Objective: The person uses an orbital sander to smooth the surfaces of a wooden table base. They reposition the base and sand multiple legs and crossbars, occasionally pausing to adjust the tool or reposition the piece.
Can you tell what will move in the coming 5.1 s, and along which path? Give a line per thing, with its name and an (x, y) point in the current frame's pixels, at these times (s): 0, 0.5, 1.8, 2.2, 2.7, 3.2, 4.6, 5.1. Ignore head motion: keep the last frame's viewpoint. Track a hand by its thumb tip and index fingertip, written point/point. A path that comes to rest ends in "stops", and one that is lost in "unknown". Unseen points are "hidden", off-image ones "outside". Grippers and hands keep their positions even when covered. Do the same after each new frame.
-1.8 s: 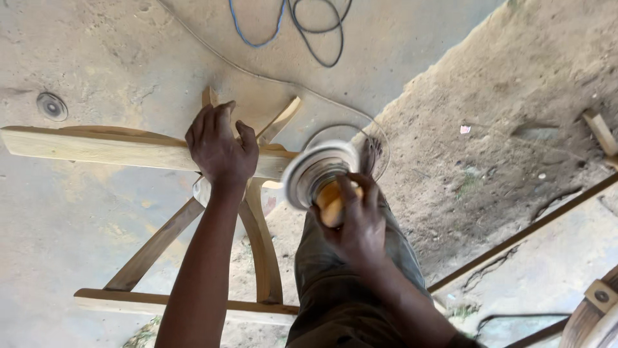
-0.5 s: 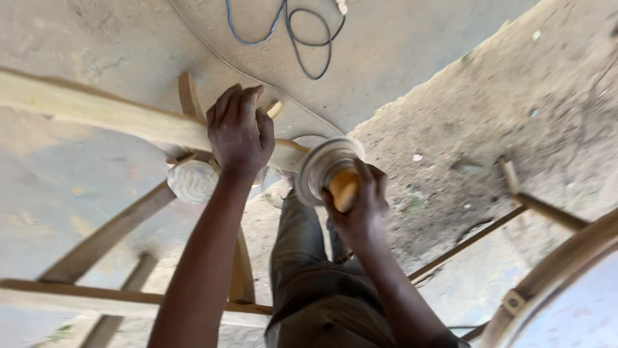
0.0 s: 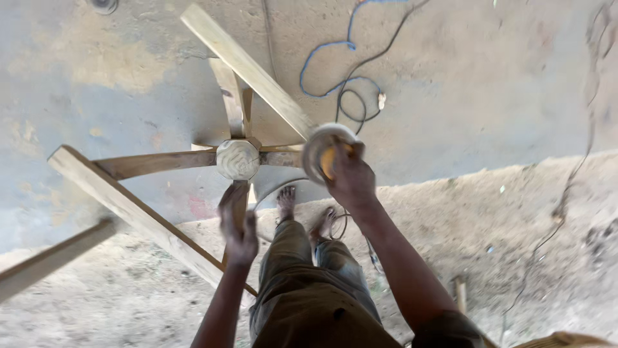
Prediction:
orbital sander with orange top: (330, 158) (353, 172) (311, 111) (358, 166) (288, 120) outside (249, 28) (256, 37)
left hand: (250, 209)/(242, 188) (260, 245)/(242, 235) (313, 239)/(306, 240) (385, 225)/(371, 229) (338, 245)/(327, 249) (372, 211)/(362, 219) (273, 113)/(271, 114) (277, 118)/(275, 121)
right hand: (327, 178)/(337, 140) (357, 187)/(353, 145) (325, 121)/(291, 88) (377, 167)/(343, 163) (303, 122)/(267, 108) outside (250, 24)/(237, 18) (255, 33)/(239, 19)

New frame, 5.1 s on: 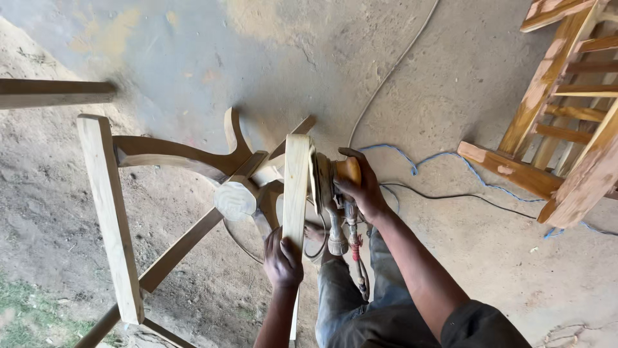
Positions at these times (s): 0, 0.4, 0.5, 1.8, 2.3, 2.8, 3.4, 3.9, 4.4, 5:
orbital sander with orange top: (334, 173) (331, 173) (330, 171) (304, 245) (310, 266) (307, 279) (300, 265) (300, 292) (306, 320) (305, 323)
left hand: (284, 238)/(285, 226) (283, 238)/(288, 228) (283, 238)/(287, 230) (257, 259)/(239, 249) (245, 254)/(239, 244) (242, 236)/(236, 217) (239, 227)/(247, 208) (245, 227)/(259, 203) (246, 222)/(246, 195) (251, 220)/(251, 195)
right hand: (335, 175)/(340, 142) (332, 184)/(339, 154) (331, 187)/(339, 156) (301, 254)/(311, 215) (304, 272)/(312, 233) (302, 286)/(312, 248) (300, 289)/(308, 253) (300, 304)/(307, 270) (302, 327)/(310, 294) (302, 340)/(310, 307)

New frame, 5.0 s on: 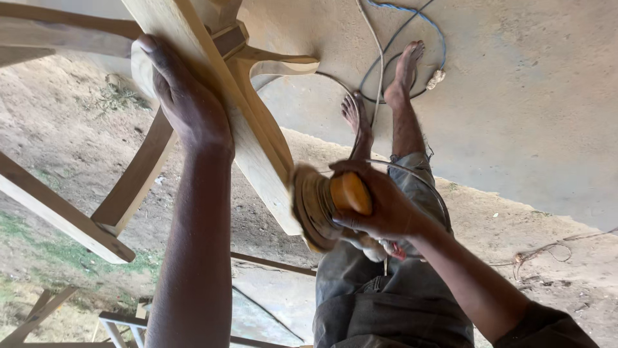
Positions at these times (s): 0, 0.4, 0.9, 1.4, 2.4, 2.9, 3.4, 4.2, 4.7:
orbital sander with orange top: (333, 200) (331, 200) (338, 202) (328, 187) (342, 224) (341, 232) (380, 213) (493, 75) outside
left hand: (141, 51)/(166, 37) (131, 51)/(156, 34) (141, 54)/(154, 34) (140, 55)/(166, 37) (134, 56)/(151, 21) (128, 64)/(144, 24) (146, 56)/(172, 22) (334, 187)/(302, 165) (305, 103)/(269, 63)
right hand: (337, 222)/(334, 178) (335, 224)/(331, 179) (335, 209)/(330, 161) (328, 207)/(325, 161) (343, 243)/(341, 195) (343, 248)/(339, 202) (375, 229)/(383, 187) (484, 115)/(583, 38) unknown

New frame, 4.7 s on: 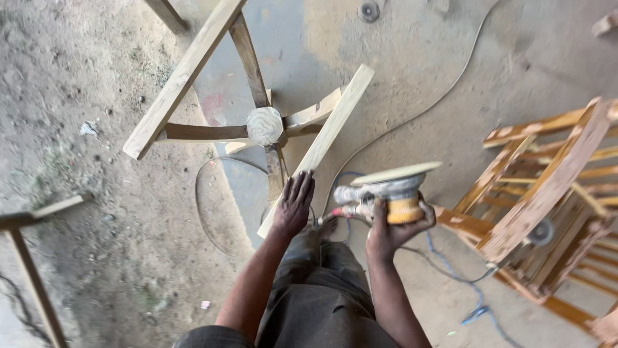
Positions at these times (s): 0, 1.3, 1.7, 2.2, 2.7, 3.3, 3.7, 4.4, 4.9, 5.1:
orbital sander with orange top: (399, 193) outside outside outside (371, 50) (484, 77) (463, 102) (486, 89) outside outside
left hand: (305, 204)/(312, 179) (326, 153)/(322, 128) (283, 256)/(284, 262) (370, 230)/(373, 240) (324, 161)/(303, 136) (292, 297)/(296, 296) (345, 248)/(357, 250) (379, 199)/(359, 197) (375, 141)/(357, 135) (400, 99)/(379, 88)
right hand: (380, 201)/(419, 201) outside outside outside (370, 62)/(392, 37) (487, 76)/(515, 63) (465, 100)/(491, 88) (482, 95)/(511, 76) outside outside

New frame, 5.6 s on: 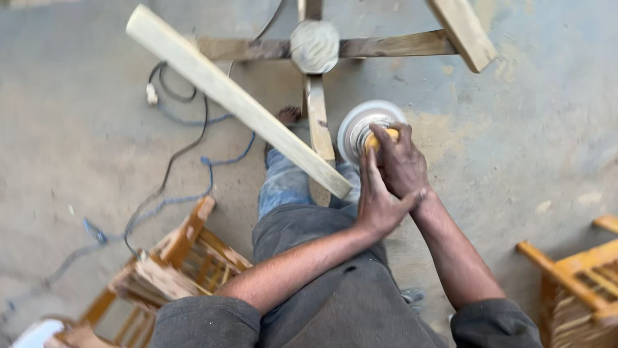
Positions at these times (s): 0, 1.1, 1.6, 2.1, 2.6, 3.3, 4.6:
orbital sander with orange top: (375, 135) (372, 140) (358, 130) (357, 139) (358, 144) (364, 152) (354, 146)
left hand: (423, 192)/(366, 146) (427, 164)/(362, 142) (416, 160)/(351, 140) (415, 176)/(347, 152) (412, 185)/(346, 156) (417, 187)/(351, 159) (409, 185)/(345, 158)
right hand: (374, 160)/(378, 123) (377, 149)/(374, 131) (367, 145)/(362, 125) (365, 153)/(360, 134) (367, 160)/(362, 140) (372, 168)/(369, 148) (360, 165)/(357, 139)

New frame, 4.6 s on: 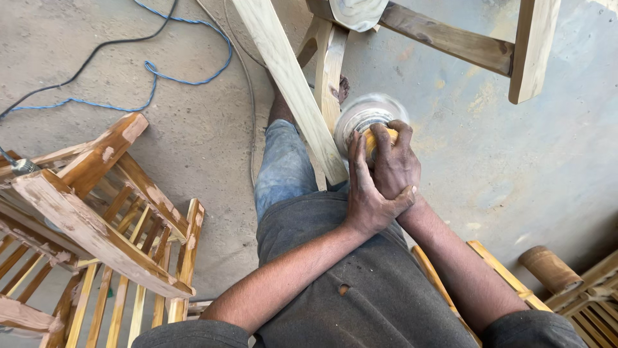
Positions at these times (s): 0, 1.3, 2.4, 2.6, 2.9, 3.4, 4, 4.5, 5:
orbital sander with orange top: (374, 131) (369, 133) (391, 138) (379, 127) (367, 119) (368, 121) (388, 135) (460, 28) outside
wooden table base with crossbars: (356, 8) (356, 8) (356, 8) (356, 8) (356, 8) (356, 8) (356, 8) (356, 8) outside
left hand: (417, 194)/(361, 140) (408, 193)/(354, 143) (433, 189)/(382, 141) (425, 172)/(364, 129) (416, 160)/(351, 123) (415, 170)/(352, 131) (430, 171)/(372, 129) (418, 123)/(386, 80) outside/(233, 6)
right hand: (368, 153)/(380, 125) (355, 158)/(373, 127) (386, 158)/(394, 128) (371, 148)/(377, 115) (354, 144)/(364, 106) (357, 146)/(366, 112) (384, 143)/(381, 121) (437, 65)/outside outside

